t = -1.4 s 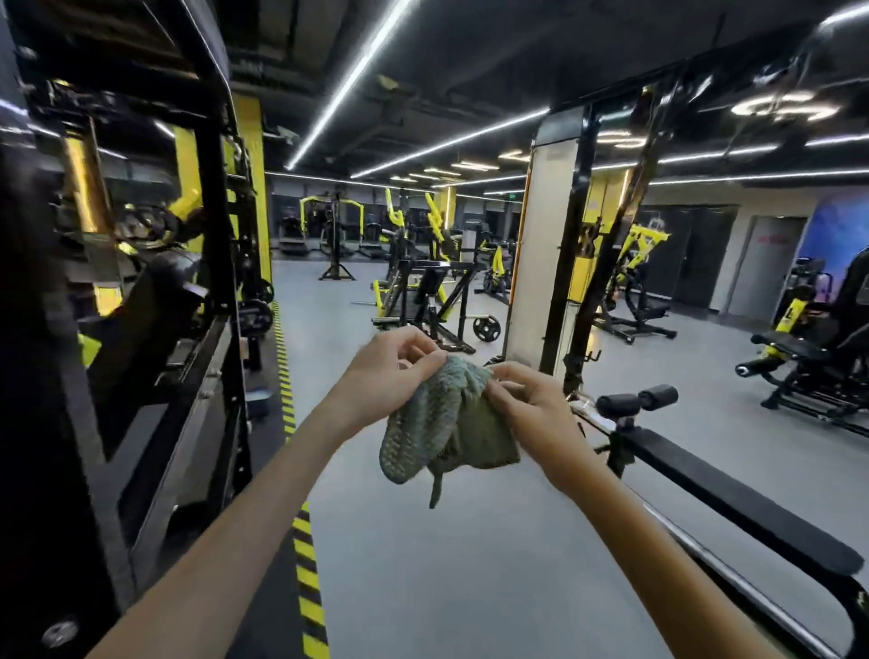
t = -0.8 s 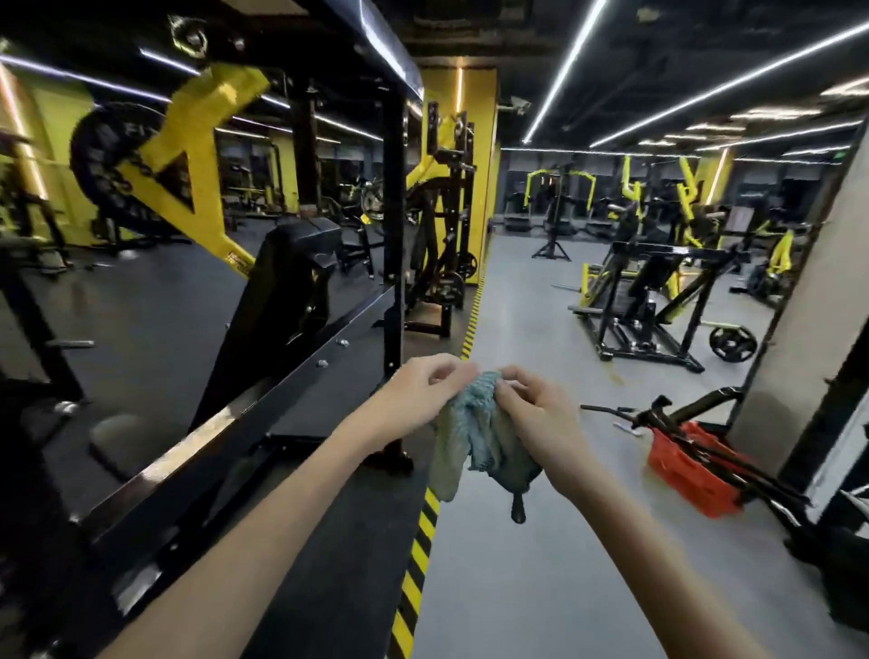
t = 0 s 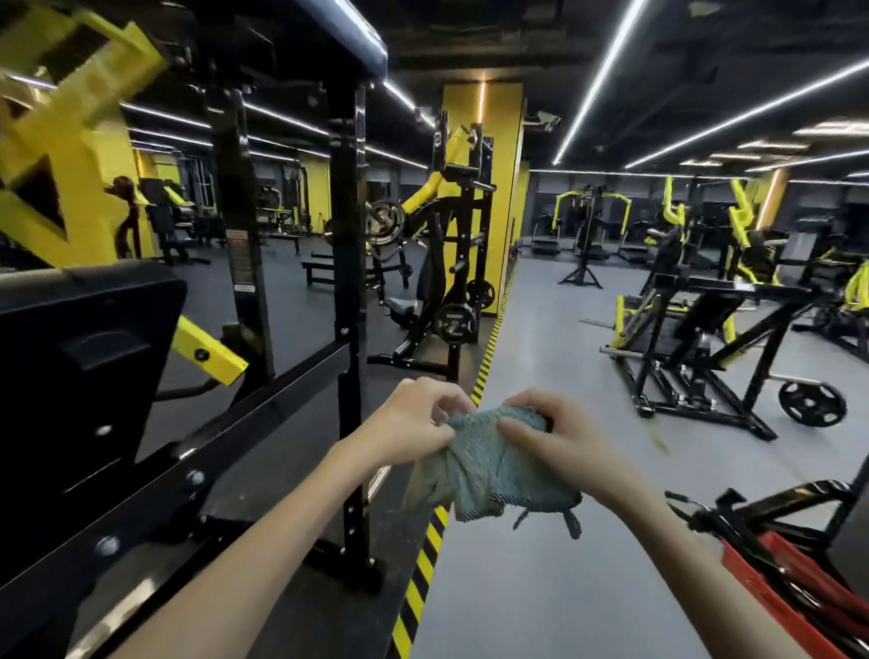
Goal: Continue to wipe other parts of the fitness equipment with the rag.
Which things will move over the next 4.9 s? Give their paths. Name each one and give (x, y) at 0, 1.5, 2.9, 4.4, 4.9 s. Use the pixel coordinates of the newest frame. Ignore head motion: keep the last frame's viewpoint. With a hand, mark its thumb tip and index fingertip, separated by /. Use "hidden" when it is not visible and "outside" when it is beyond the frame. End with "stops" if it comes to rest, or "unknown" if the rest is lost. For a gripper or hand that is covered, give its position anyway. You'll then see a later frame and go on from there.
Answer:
green mesh cleaning rag: (492, 465) (509, 289) (451, 261) (429, 315) (434, 364)
left hand: (452, 425)/(477, 421) (495, 285)/(497, 284) (448, 255)/(448, 252) (425, 313)/(419, 313) (431, 365)/(425, 369)
right hand: (498, 420)/(494, 417) (516, 278)/(515, 279) (446, 254)/(447, 257) (425, 310)/(423, 315) (432, 360)/(431, 363)

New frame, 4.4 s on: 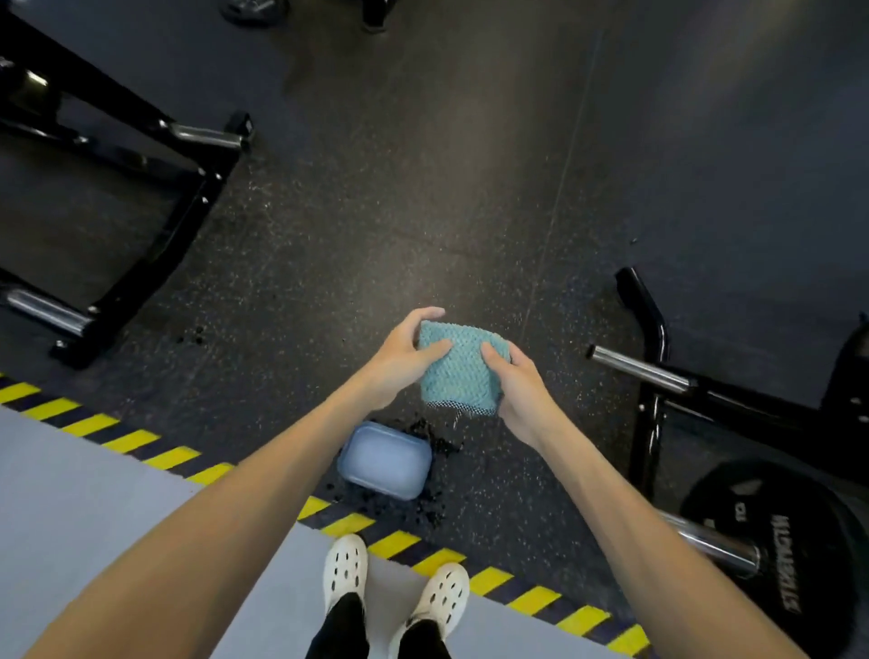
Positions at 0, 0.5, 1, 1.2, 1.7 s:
green mesh cleaning rag: (462, 367) (434, 441) (430, 474) stops
left hand: (448, 339)/(446, 315) (415, 428)/(410, 412) (415, 458)/(418, 448) (415, 462)/(419, 460) (418, 468)/(421, 462)
right hand: (483, 344)/(474, 341) (450, 433)/(448, 433) (445, 475)/(445, 469) (445, 477)/(445, 470) (430, 470)/(437, 462)

